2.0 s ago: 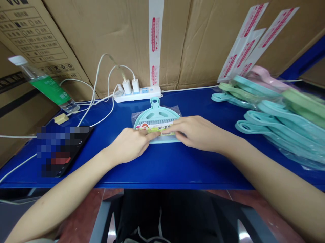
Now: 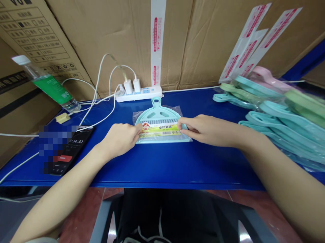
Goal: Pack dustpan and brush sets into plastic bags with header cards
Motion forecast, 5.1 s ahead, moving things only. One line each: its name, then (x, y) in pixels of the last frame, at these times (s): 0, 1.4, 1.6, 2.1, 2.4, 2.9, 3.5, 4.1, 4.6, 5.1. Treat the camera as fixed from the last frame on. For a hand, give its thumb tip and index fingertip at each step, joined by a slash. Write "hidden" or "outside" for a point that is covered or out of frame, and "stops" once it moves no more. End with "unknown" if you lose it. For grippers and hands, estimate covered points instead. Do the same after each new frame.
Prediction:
bagged light blue dustpan and brush set: (160, 124) (160, 124) (160, 124) (160, 124) (159, 122) (160, 119) (157, 115) (169, 127) (149, 116) (137, 113)
left hand: (137, 132)/(135, 135) (136, 132)/(134, 135) (137, 131)/(134, 135) (136, 132)/(133, 135) (136, 133)/(135, 135) (151, 148)/(146, 140) (153, 146)/(150, 135) (151, 140)/(150, 141) (142, 130)/(143, 130) (134, 127)/(134, 124)
right hand: (180, 130)/(181, 134) (178, 131)/(181, 134) (177, 132)/(180, 133) (180, 131)/(180, 131) (181, 124)/(182, 127) (180, 111)/(176, 105) (166, 117)/(165, 110) (179, 124)/(178, 114) (154, 121)/(155, 105) (144, 123)/(144, 111)

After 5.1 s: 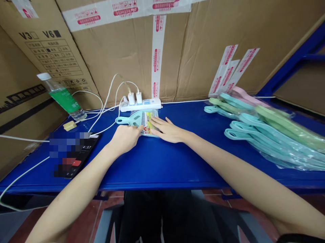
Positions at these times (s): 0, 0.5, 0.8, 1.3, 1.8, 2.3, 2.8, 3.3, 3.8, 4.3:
left hand: (138, 134)/(138, 131) (137, 132)/(138, 129) (138, 132)/(137, 128) (150, 141)/(146, 142) (152, 145)/(144, 149) (153, 147)/(145, 151) (157, 148)/(145, 152) (157, 146)/(146, 150) stops
right hand: (147, 130)/(147, 120) (145, 130)/(143, 121) (146, 130)/(143, 120) (164, 119)/(162, 122) (170, 130)/(170, 134) (170, 133)/(168, 136) (168, 137)/(173, 143) (169, 140)/(179, 147) (170, 138)/(179, 145) (172, 136)/(180, 142)

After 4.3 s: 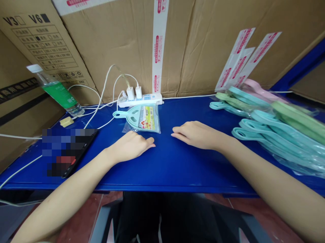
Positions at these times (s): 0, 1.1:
right hand: (172, 134)/(181, 141) (184, 133)/(188, 140)

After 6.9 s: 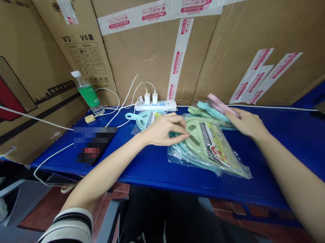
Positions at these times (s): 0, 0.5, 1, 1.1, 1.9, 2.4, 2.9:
left hand: (188, 137)/(190, 138) (194, 137)/(193, 139) (204, 144)/(201, 139) (207, 150)/(201, 143) (216, 193)/(198, 188) (208, 186)/(197, 189) (208, 186)/(198, 189)

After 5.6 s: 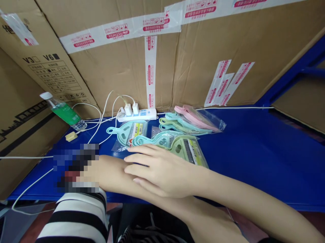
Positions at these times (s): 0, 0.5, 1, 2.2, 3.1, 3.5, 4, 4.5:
stack of bagged blue dustpans topped with a green one: (177, 147) (177, 147) (177, 147) (177, 147) (180, 160) (205, 163) (239, 162) (237, 150)
stack of bagged pink, blue and green dustpans: (191, 121) (191, 121) (191, 121) (211, 117) (219, 118) stops
right hand: (133, 178)/(125, 173) (132, 177)/(125, 170) (178, 126)/(165, 121) (229, 127)/(221, 117) (191, 192)/(182, 161) (228, 190)/(214, 164) (278, 186)/(265, 158) (284, 190)/(288, 166)

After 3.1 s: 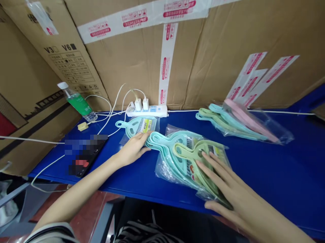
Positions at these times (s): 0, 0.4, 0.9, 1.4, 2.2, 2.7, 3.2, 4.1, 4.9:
bagged light blue dustpan and brush set: (139, 127) (139, 127) (139, 127) (139, 127) (143, 133) (150, 138) stops
stack of bagged blue dustpans topped with a green one: (189, 161) (217, 167) (258, 172) (257, 159) stops
left hand: (150, 147)/(155, 133) (170, 154)/(177, 139) (205, 163)/(211, 145) (203, 162)/(210, 142) (135, 148)/(146, 146) (133, 153)/(139, 149) (115, 152)/(121, 146) (118, 152)/(123, 146) (118, 151)/(122, 146)
right hand: (201, 196)/(194, 162) (246, 201)/(232, 171) (315, 207)/(303, 172) (324, 215)/outside (225, 178)/(207, 158) (230, 174)/(217, 154) unknown

